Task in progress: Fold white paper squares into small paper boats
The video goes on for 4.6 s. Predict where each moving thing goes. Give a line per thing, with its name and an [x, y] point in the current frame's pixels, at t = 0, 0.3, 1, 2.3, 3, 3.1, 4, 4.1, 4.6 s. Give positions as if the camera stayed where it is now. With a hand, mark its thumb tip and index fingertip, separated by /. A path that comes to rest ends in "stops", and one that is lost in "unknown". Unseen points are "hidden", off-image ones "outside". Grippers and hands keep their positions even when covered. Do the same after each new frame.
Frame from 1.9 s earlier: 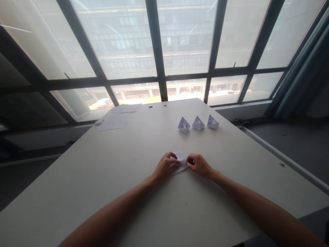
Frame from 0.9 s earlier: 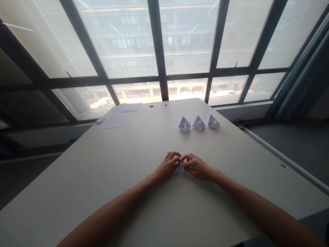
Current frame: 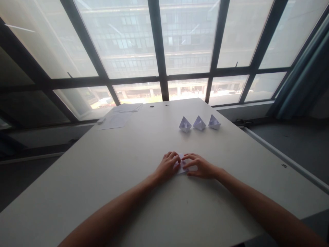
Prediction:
white folded paper boat: [181, 165] [181, 163] [183, 166] [183, 162] [187, 160] [187, 161] [186, 156] [186, 157] [182, 159]
left hand: [180, 165]/[181, 164] [178, 161]/[179, 163] [177, 160]/[182, 150] [184, 177]/[182, 152] [184, 163]/[187, 172] [185, 165]/[190, 170] [185, 161]/[190, 153] [186, 162]/[188, 152] [179, 157]/[181, 149]
right hand: [188, 175]/[182, 169] [186, 172]/[182, 170] [188, 157]/[190, 162] [187, 168]/[184, 154] [189, 156]/[190, 160] [189, 156]/[191, 161] [182, 162]/[186, 159] [183, 160]/[186, 158] [189, 157]/[185, 152]

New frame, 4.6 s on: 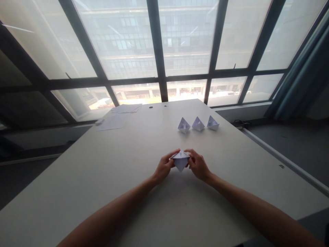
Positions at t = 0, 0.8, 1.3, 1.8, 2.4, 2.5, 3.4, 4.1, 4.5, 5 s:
white folded paper boat: [181, 160] [180, 160] [182, 171] [181, 171] [180, 150] [180, 150] [177, 156] [178, 154] [178, 154] [175, 153]
left hand: [177, 158]/[180, 150] [184, 165]/[182, 162] [184, 163]/[180, 170] [180, 159]/[176, 169] [166, 148]/[166, 148] [165, 148]/[165, 149] [174, 155]/[175, 153] [166, 148]/[168, 148] [161, 146]/[163, 146] [172, 152]/[172, 150]
right hand: [188, 158]/[183, 154] [183, 163]/[186, 166] [182, 163]/[186, 169] [183, 160]/[190, 166] [195, 147]/[193, 150] [195, 147]/[193, 148] [183, 159]/[184, 163] [182, 160]/[184, 165] [183, 160]/[186, 167] [189, 151]/[188, 160]

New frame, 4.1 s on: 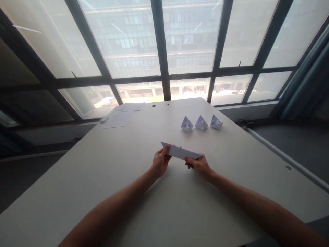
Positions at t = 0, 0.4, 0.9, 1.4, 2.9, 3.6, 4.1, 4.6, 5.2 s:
white folded paper boat: [180, 152] [181, 152] [178, 151] [181, 157] [183, 158] [184, 157] [172, 133] [172, 129] [171, 125]
left hand: [169, 146]/[171, 146] [164, 145]/[166, 144] [174, 150]/[175, 149] [180, 155]/[180, 154] [181, 160]/[182, 159] [179, 160]/[179, 160] [169, 138]/[166, 138] unknown
right hand: [185, 158]/[186, 163] [185, 158]/[189, 165] [192, 150]/[191, 159] [190, 155]/[189, 159] [190, 158]/[192, 164] [192, 157]/[194, 162] [193, 150]/[192, 158] [193, 152]/[193, 160] [186, 163]/[185, 152]

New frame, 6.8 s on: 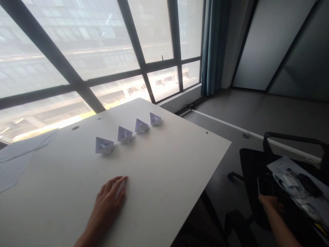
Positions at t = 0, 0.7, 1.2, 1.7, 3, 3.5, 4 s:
smartphone: hidden hidden [261, 180] [262, 180] [270, 190] [271, 192] [269, 190]

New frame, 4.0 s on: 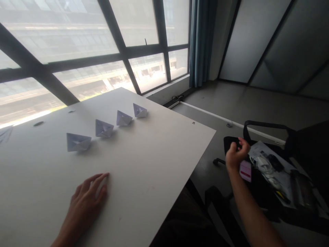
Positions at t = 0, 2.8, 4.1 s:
white folded paper boat: [78, 143] [79, 147] [111, 150]
left hand: [104, 187]/[108, 174] [92, 153]/[84, 143] [102, 158]/[104, 154]
right hand: [232, 146]/[237, 140] [109, 153]/[109, 147] [111, 147]/[111, 150]

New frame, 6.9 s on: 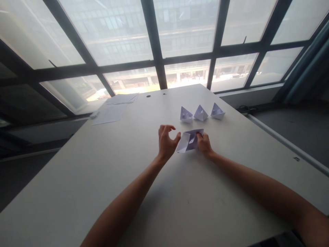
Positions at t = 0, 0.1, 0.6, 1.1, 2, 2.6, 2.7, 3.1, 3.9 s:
white folded paper boat: [190, 141] [187, 146] [183, 150] [180, 149] [187, 142] [184, 147] [184, 147] [181, 141] [184, 139]
left hand: [180, 134]/[177, 133] [185, 136]/[184, 134] [184, 138]/[185, 141] [178, 135]/[179, 136] [182, 139]/[185, 131] [180, 136]/[180, 137] [178, 134]/[178, 136] [163, 131]/[164, 132] [177, 136]/[178, 137]
right hand: [197, 132]/[194, 136] [192, 136]/[190, 140] [186, 142]/[183, 142] [182, 146]/[181, 134] [190, 134]/[192, 143] [189, 138]/[190, 145] [189, 137]/[192, 145] [195, 130]/[194, 137] [198, 128]/[197, 135]

